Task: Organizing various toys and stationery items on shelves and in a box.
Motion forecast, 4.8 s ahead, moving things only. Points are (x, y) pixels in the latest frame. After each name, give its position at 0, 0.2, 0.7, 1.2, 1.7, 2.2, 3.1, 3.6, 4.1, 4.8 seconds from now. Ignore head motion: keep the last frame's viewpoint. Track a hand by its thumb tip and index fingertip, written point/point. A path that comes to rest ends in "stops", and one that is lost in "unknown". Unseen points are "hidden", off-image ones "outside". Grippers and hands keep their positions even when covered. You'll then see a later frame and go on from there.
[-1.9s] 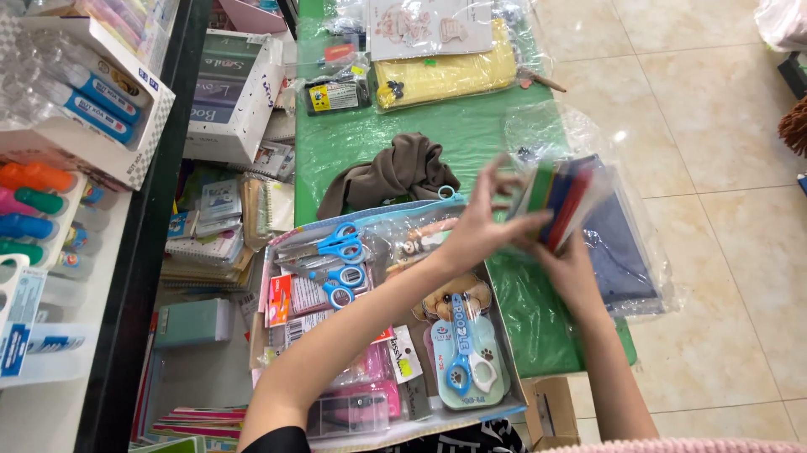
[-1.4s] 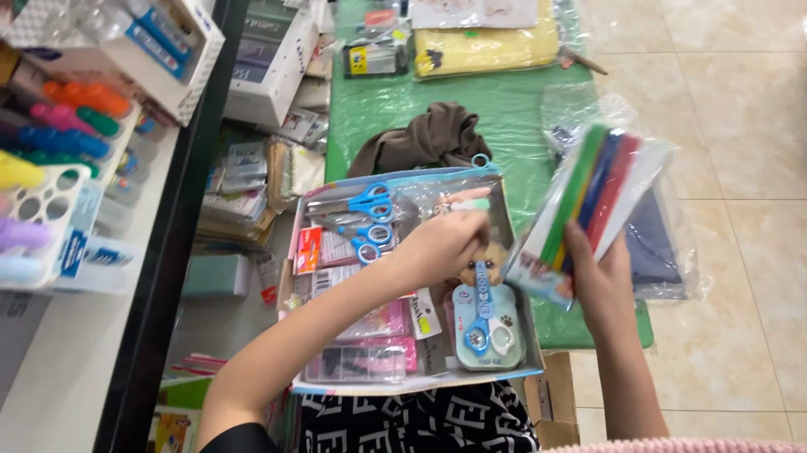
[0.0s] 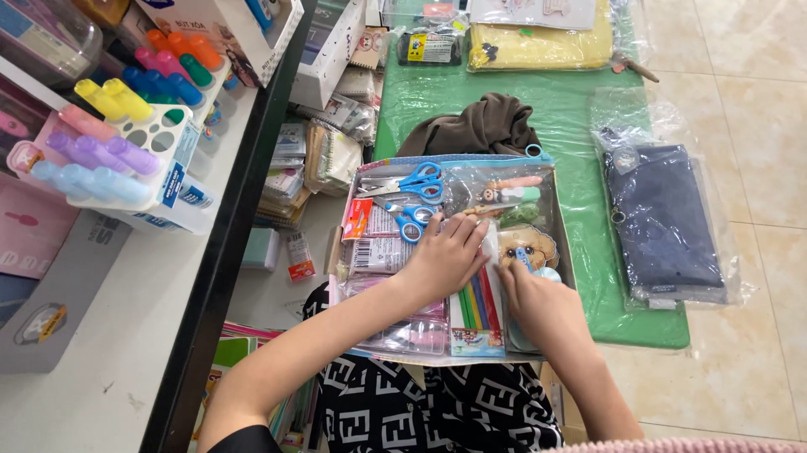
pack of colored sticks: (475, 302) (477, 302) (474, 303) (484, 317) stops
left hand: (485, 260)/(485, 222) (488, 263)/(485, 220) (476, 248)/(478, 217) (473, 250)/(481, 223) (479, 251)/(485, 227) (482, 264)/(477, 248) (484, 214)/(464, 177) (484, 216)/(465, 185) (484, 211)/(466, 179) (483, 210)/(478, 187)
right hand: (501, 276)/(513, 284) (501, 259)/(512, 257) (509, 267)/(509, 245) (514, 252)/(519, 229) (506, 232)/(493, 188) (498, 228)/(501, 185) (494, 217)/(505, 180) (496, 219)/(508, 187) (503, 215)/(508, 184) (496, 214)/(504, 182)

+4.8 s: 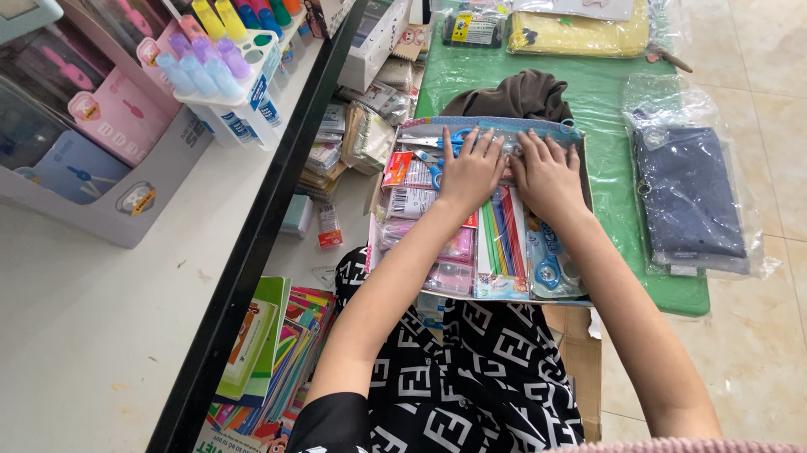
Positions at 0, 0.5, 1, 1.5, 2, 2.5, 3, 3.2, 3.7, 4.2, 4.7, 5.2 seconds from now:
brown cloth: (514, 98) (514, 98) (515, 97) (527, 52) (325, 121) (186, 232) (169, 274) (150, 284) (162, 272) (93, 344) (93, 386) outside
clear zip pouch of novelty pens: (517, 148) (515, 168) (515, 168) (515, 168) (515, 168) (515, 168) (515, 168) hidden hidden hidden hidden hidden
left hand: (502, 159)/(500, 138) (504, 142)/(499, 127) (504, 116)/(475, 82) (490, 25)/(494, 23) (253, 142)/(268, 117) (161, 267)/(109, 270) (135, 329)/(104, 314) (140, 331)/(93, 317) (165, 347)/(127, 314) (118, 399)/(56, 372) (132, 406)/(50, 388) outside
right hand: (514, 163)/(524, 134) (529, 137)/(537, 103) (522, 123)/(567, 73) (568, 28)/(563, 23) (400, 141)/(383, 85) (249, 211)/(214, 185) (205, 319)/(144, 289) (180, 320)/(122, 268) (217, 330)/(166, 297) (148, 391)/(80, 372) (138, 393)/(85, 379) (183, 444)/(110, 440)

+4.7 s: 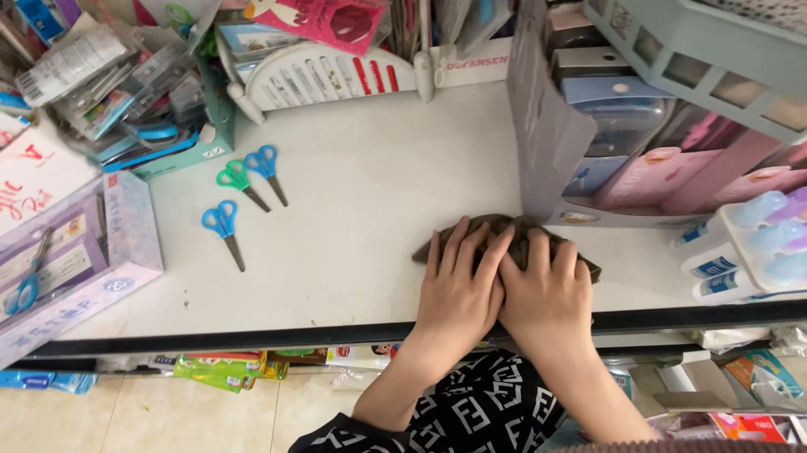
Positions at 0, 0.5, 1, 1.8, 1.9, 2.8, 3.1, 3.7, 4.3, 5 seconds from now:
brown cloth: (504, 245) (455, 275) (427, 218) (472, 160) (465, 171) (408, 157) (433, 217) (360, 142) (365, 195) (424, 192)
left hand: (497, 276)/(506, 228) (461, 311)/(459, 260) (429, 259)/(419, 207) (465, 194)/(474, 145) (462, 216)/(462, 165) (392, 191)/(392, 154) (416, 245)/(434, 207) (343, 171)/(341, 141) (356, 235)/(347, 198) (409, 224)/(405, 186)
right hand: (504, 272)/(505, 236) (473, 316)/(463, 268) (431, 263)/(433, 215) (484, 191)/(484, 161) (480, 209)/(473, 173) (411, 205)/(401, 168) (432, 273)/(421, 235) (367, 177)/(348, 148) (386, 238)/(358, 208) (427, 246)/(416, 206)

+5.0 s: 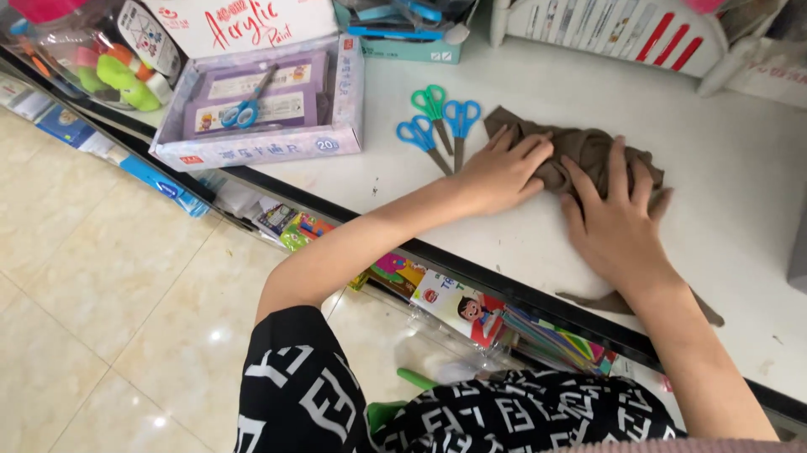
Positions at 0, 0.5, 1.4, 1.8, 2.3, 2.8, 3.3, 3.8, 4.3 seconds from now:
brown cloth: (574, 154) (524, 244) outside outside outside outside outside hidden hidden
left hand: (538, 186)/(548, 146) (498, 293)/(496, 255) outside outside outside outside outside outside (616, 334)/(627, 258)
right hand: (565, 206)/(566, 164) (547, 295)/(527, 258) outside outside outside outside outside outside unknown

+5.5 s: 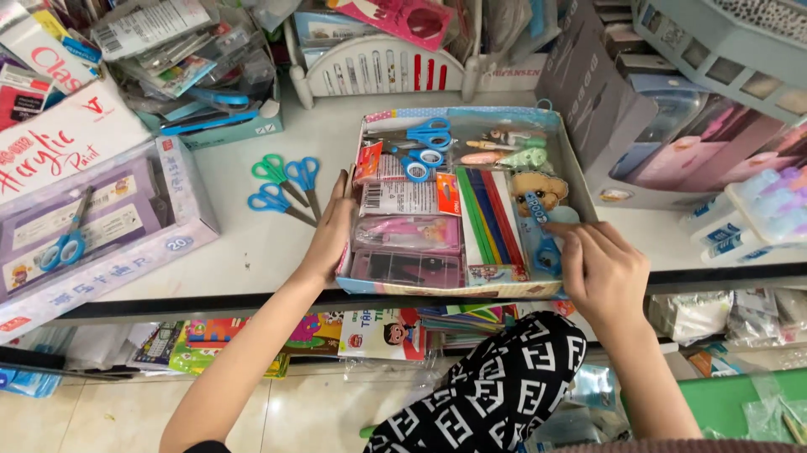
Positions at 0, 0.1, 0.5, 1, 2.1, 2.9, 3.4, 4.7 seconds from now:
open cardboard stationery box: (464, 204) (465, 191) (469, 154) (469, 145) (464, 167) stops
bunch of blue and green scissors: (422, 145) (422, 145) (422, 145) (422, 145) (431, 131) (436, 123) (435, 111) (428, 116)
left hand: (349, 197)/(346, 172) (353, 190)/(350, 167) (367, 144)/(367, 124) (366, 145)/(360, 124) (414, 151)/(415, 117) (416, 143)/(421, 110) (415, 128)/(418, 107) (427, 176)/(404, 143)
right hand: (572, 228)/(553, 223) (573, 210)/(552, 212) (565, 163)/(547, 172) (558, 152)/(550, 160) (425, 159)/(431, 98) (439, 143)/(441, 99) (443, 125)/(438, 95) (392, 127)/(396, 125)

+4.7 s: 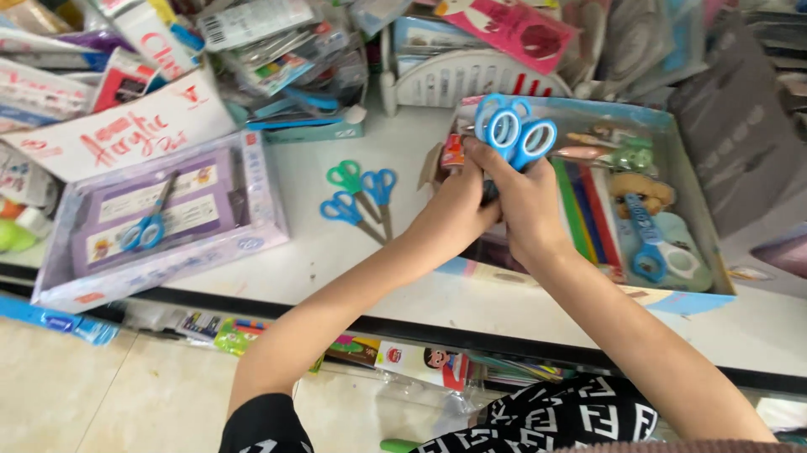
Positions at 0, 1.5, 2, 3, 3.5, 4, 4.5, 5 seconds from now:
bunch of blue and green scissors: (511, 136) (380, 201) (372, 207) (398, 195) (497, 296) outside outside outside
left hand: (500, 199)/(476, 162) (351, 178)/(354, 163) (334, 163)/(352, 158) (399, 234)/(387, 160) (504, 355)/(483, 238) outside outside outside
right hand: (472, 150)/(474, 146) (379, 235)/(398, 173) (380, 244)/(389, 181) (385, 227)/(382, 207) (467, 312)/(463, 300) outside outside outside

